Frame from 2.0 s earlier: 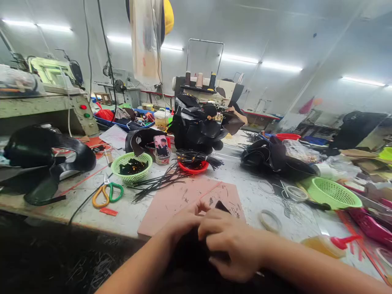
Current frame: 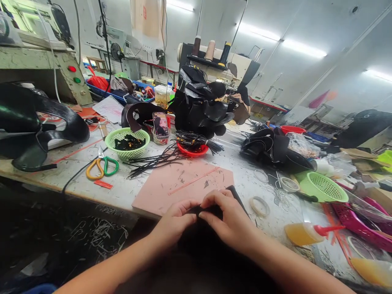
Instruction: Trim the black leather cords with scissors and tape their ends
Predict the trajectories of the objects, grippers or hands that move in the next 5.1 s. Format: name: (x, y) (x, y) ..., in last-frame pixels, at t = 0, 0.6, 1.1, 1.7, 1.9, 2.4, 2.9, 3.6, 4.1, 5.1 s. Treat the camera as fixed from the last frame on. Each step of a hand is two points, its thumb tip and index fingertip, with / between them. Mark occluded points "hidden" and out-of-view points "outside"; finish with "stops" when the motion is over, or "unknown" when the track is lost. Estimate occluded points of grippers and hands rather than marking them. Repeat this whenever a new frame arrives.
black leather shoe upper: (201, 249) (202, 251) (201, 249) (203, 246) (207, 245) (209, 245) (212, 251) (213, 255) (216, 252) (230, 246)
left hand: (201, 219)/(208, 205) (197, 219)/(211, 205) (200, 211)/(213, 204) (199, 208)/(210, 201) (205, 210)/(213, 203) (208, 213)/(212, 213) (211, 220)/(216, 218) (216, 221)/(216, 222) (215, 218)/(214, 219) (212, 208)/(215, 213)
right hand: (205, 212)/(203, 208) (205, 211)/(204, 213) (205, 209)/(202, 212) (214, 207)/(212, 209) (217, 208)/(217, 209) (218, 207)/(218, 210) (227, 216)/(227, 215) (220, 214)/(220, 217) (223, 202)/(224, 206) (260, 199)/(257, 203)

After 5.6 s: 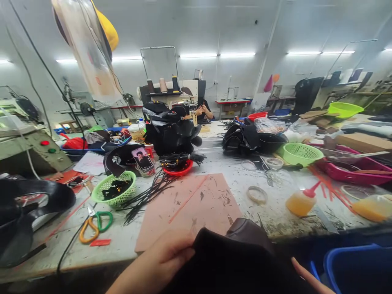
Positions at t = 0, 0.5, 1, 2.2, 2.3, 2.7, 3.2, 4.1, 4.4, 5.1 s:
black leather shoe upper: (233, 261) (279, 262) (283, 259) (235, 235) (235, 233) (229, 242) (235, 254) (196, 257) stops
left hand: (198, 249)/(211, 256) (163, 233)/(175, 217) (232, 232)/(241, 223) (242, 251)/(238, 235) (241, 261)/(234, 231) (217, 263)/(217, 277) (228, 258)/(230, 246) (197, 237)/(201, 225) (194, 237)/(199, 224) (192, 231)/(196, 226)
right hand: (283, 253)/(267, 265) (302, 221)/(291, 206) (296, 191)/(289, 184) (246, 226)/(236, 219) (234, 227)/(225, 217) (216, 225)/(211, 216) (226, 250)/(221, 250) (198, 249)/(208, 251) (200, 243)/(212, 251) (197, 232)/(205, 246)

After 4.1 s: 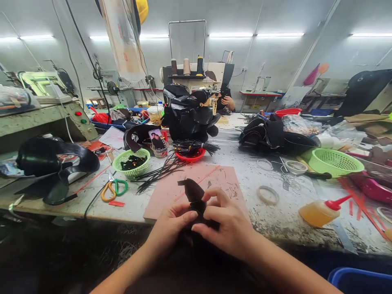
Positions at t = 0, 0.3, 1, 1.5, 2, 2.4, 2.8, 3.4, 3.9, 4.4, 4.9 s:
black leather shoe upper: (195, 230) (194, 229) (194, 229) (194, 227) (199, 227) (202, 227) (204, 224) (211, 222) (214, 220) (217, 218) (222, 223)
left hand: (198, 214)/(204, 206) (196, 214)/(202, 204) (194, 208)/(199, 205) (194, 208)/(197, 209) (192, 206)/(195, 208) (191, 206)/(194, 207) (194, 206)/(194, 206) (199, 200)/(189, 207) (209, 205)/(211, 196) (213, 204)/(215, 204) (217, 205)/(216, 205)
right hand: (198, 224)/(207, 228) (201, 219)/(211, 228) (199, 210)/(205, 224) (201, 209)/(207, 223) (203, 207)/(207, 214) (202, 203)/(206, 209) (203, 204)/(209, 211) (213, 201)/(216, 204) (214, 199)/(216, 202) (224, 206)/(224, 205) (229, 201)/(232, 204)

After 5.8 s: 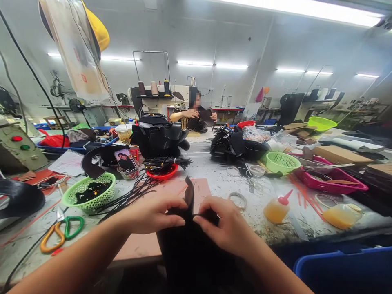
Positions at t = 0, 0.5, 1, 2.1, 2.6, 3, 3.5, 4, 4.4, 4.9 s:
black leather shoe upper: (190, 243) (192, 242) (189, 243) (187, 239) (184, 240) (186, 240) (189, 237) stops
left hand: (182, 222)/(185, 216) (184, 219)/(189, 217) (189, 224)/(186, 223) (191, 218)/(197, 208) (187, 217)/(200, 197) (181, 219)/(193, 195) (185, 221)/(194, 210) (185, 219)/(195, 209) (185, 220)/(195, 214) (190, 219)/(199, 207)
right hand: (198, 218)/(201, 218) (198, 212)/(199, 211) (194, 213)/(195, 212) (196, 211)/(200, 211) (195, 213)/(195, 216) (193, 215)/(198, 215) (194, 206)/(200, 206) (191, 214)/(194, 212) (191, 208)/(194, 206) (190, 206)/(193, 205)

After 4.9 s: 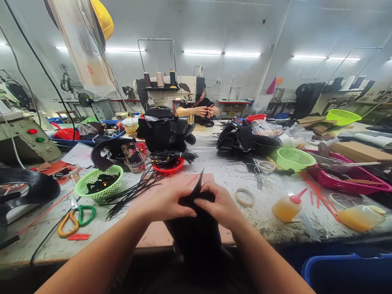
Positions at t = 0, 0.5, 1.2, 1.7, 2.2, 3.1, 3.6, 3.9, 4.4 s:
black leather shoe upper: (196, 229) (196, 227) (195, 228) (192, 228) (193, 228) (192, 238) (199, 229) (195, 229) (198, 232)
left hand: (196, 213)/(206, 201) (197, 211)/(202, 205) (190, 207)/(203, 200) (197, 199)/(201, 195) (196, 201)/(206, 189) (198, 209)/(204, 205) (180, 215)/(176, 225) (188, 211)/(186, 217) (184, 211)/(184, 212)
right hand: (196, 200)/(199, 199) (201, 197)/(202, 196) (200, 196)/(203, 195) (200, 193)/(203, 196) (200, 192)/(204, 197) (197, 205)/(197, 205) (204, 194)/(204, 196) (197, 197)/(196, 194) (193, 204)/(195, 202)

